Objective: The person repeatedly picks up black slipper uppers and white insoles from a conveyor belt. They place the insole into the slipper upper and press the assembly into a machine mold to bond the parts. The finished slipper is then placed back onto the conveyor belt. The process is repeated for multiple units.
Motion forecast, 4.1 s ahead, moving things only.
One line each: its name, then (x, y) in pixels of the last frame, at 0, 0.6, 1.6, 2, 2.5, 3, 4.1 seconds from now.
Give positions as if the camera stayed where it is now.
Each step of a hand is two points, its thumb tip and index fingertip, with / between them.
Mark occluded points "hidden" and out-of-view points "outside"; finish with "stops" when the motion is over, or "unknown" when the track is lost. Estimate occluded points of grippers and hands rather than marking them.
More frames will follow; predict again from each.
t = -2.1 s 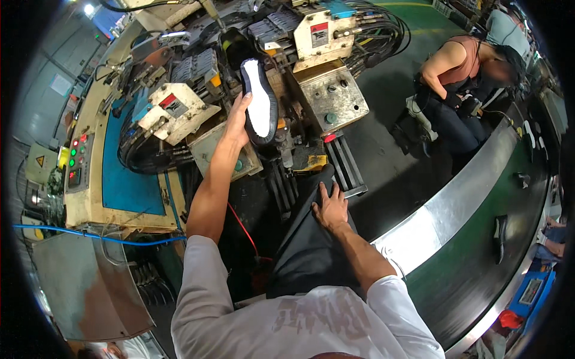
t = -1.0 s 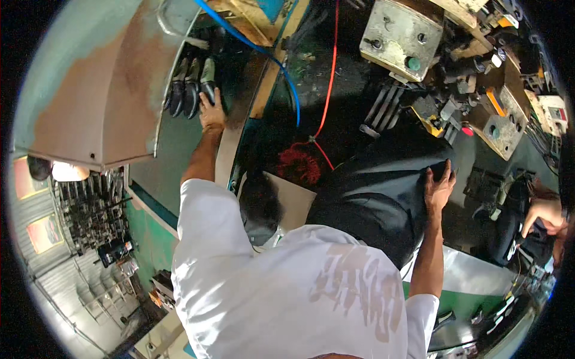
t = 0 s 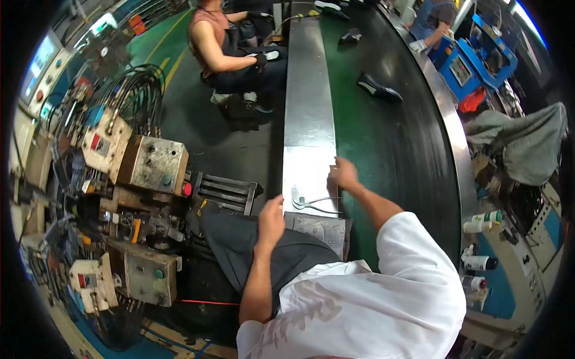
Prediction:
black slipper with white insole: (379, 88) (379, 88) (367, 146) (248, 208) (223, 254) (208, 262) (225, 238)
left hand: (279, 207)/(282, 197) (320, 190)/(317, 171) (310, 180)/(304, 172) (209, 195)/(226, 183) (186, 241)/(193, 226) (232, 290)/(197, 251) (185, 255)/(188, 214)
right hand: (333, 169)/(335, 159) (404, 124)/(413, 117) (369, 173)/(370, 169) (281, 224)/(278, 187) (245, 246)/(241, 232) (252, 244)/(226, 207) (247, 241)/(230, 207)

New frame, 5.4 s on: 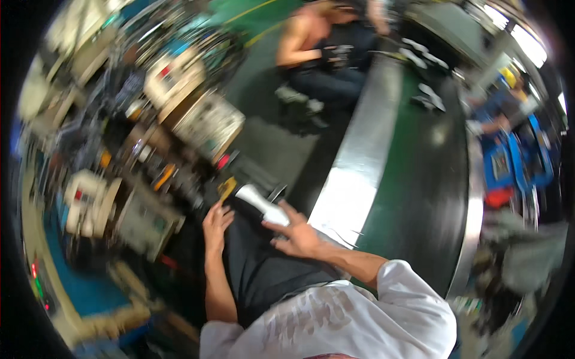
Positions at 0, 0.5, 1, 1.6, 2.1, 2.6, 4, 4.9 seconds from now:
black slipper with white insole: (263, 206) (152, 154) (139, 150) (128, 144) (113, 129) (111, 133) (119, 128) (119, 128)
left hand: (220, 207)/(223, 202) (98, 242)/(89, 240) (98, 239)/(89, 233) (97, 244)/(91, 237) (96, 246)/(92, 241) (97, 241)/(91, 236) (103, 230)/(101, 234) (98, 240)/(92, 235)
right hand: (275, 242)/(265, 224) (177, 187)/(156, 166) (156, 180)/(140, 161) (148, 170)/(128, 155) (124, 153)/(110, 139) (128, 168)/(113, 148) (247, 216)/(246, 199) (241, 219)/(240, 200)

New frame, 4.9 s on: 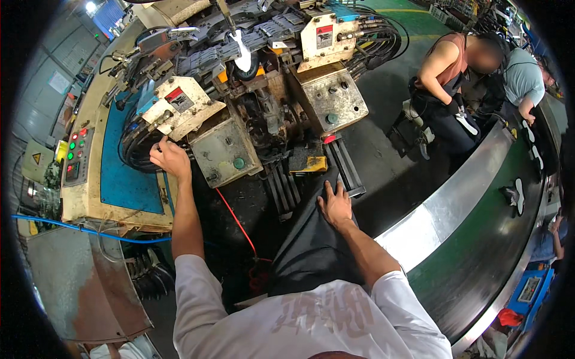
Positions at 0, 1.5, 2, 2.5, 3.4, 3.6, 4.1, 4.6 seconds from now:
black slipper with white insole: (243, 54) (243, 54) (243, 54) (255, 102) (179, 316) (178, 315) hidden hidden
left hand: (169, 143)/(165, 136) (187, 142)/(173, 134) (235, 101)/(239, 100) (246, 102)/(245, 89) (201, 322)/(181, 312) (203, 325)/(186, 309) (189, 302)/(184, 299) (345, 219)/(353, 213)
right hand: (320, 199)/(329, 182) (325, 194)/(332, 177) (321, 199)/(329, 181) (321, 198)/(329, 181) (322, 191)/(328, 172) (327, 190)/(334, 171) (319, 194)/(323, 178) (388, 218)/(395, 207)

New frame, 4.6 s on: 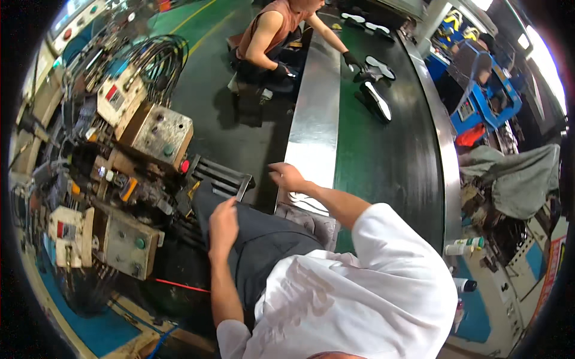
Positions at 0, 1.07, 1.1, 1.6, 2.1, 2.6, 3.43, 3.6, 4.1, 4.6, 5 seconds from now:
black slipper with white insole: (376, 101) (383, 111) (383, 111) (380, 124) (365, 172) (221, 213) (211, 227) (213, 226) (199, 217) (111, 200) (93, 177)
left hand: (231, 209)/(233, 199) (300, 189)/(304, 174) (302, 189)/(306, 174) (303, 193)/(307, 178) (301, 182)/(301, 175) (184, 185)/(195, 179) (234, 240)/(211, 211) (234, 238)/(215, 213) (189, 201)/(177, 193) (106, 272)/(97, 269) (86, 274)/(78, 273)
right hand: (273, 176)/(271, 164) (391, 127)/(404, 123) (390, 124)/(404, 120) (380, 143)/(389, 139) (360, 194)/(366, 186) (241, 223)/(245, 204) (232, 234)/(224, 199) (234, 235)/(227, 200) (218, 229)/(222, 199) (165, 217)/(138, 204) (121, 189)/(105, 175)

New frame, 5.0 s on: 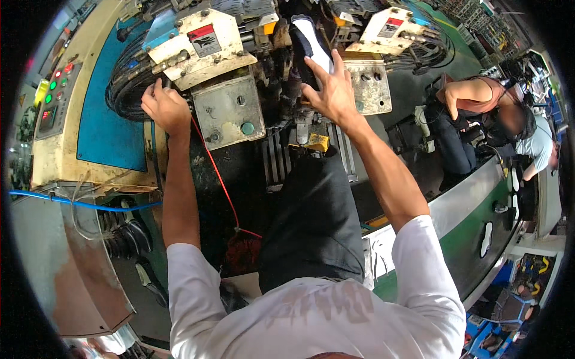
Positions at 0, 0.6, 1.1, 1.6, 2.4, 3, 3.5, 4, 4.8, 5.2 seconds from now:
black slipper with white insole: (312, 51) (314, 49) (303, 10) outside (330, 16) stops
right hand: (306, 86)/(308, 58) (295, 92)/(300, 62) (285, 35)/(285, 13) (277, 25)/(282, 3) (311, 172)/(317, 163) (312, 171)/(318, 161) stops

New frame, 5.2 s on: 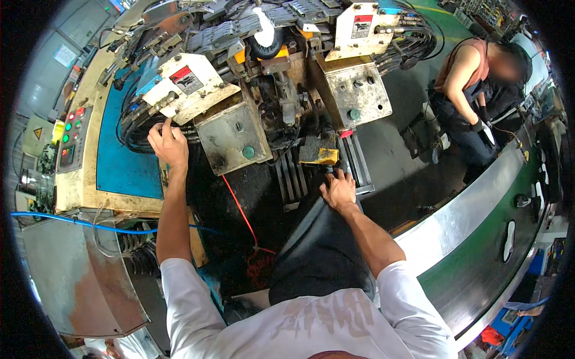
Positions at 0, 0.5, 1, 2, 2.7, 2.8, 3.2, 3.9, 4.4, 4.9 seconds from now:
black slipper with white insole: (265, 31) (265, 31) (302, 78) (180, 283) (163, 291) (161, 291) hidden hidden hidden hidden
left hand: (171, 128)/(170, 118) (203, 128)/(197, 117) (268, 71)/(278, 69) (198, 280)/(175, 276) (184, 298)/(175, 289) (178, 286)/(176, 286) (230, 230)/(232, 225) (379, 254)/(384, 249) (371, 247)/(376, 243) (372, 248)/(377, 244)
right hand: (322, 186)/(328, 177) (325, 187)/(330, 176) (329, 186)/(335, 177) (333, 179)/(334, 167) (340, 179)/(342, 165) (342, 184)/(347, 171) (319, 193)/(324, 179) (385, 331)/(391, 338) (367, 317)/(379, 332) (365, 318)/(378, 334)

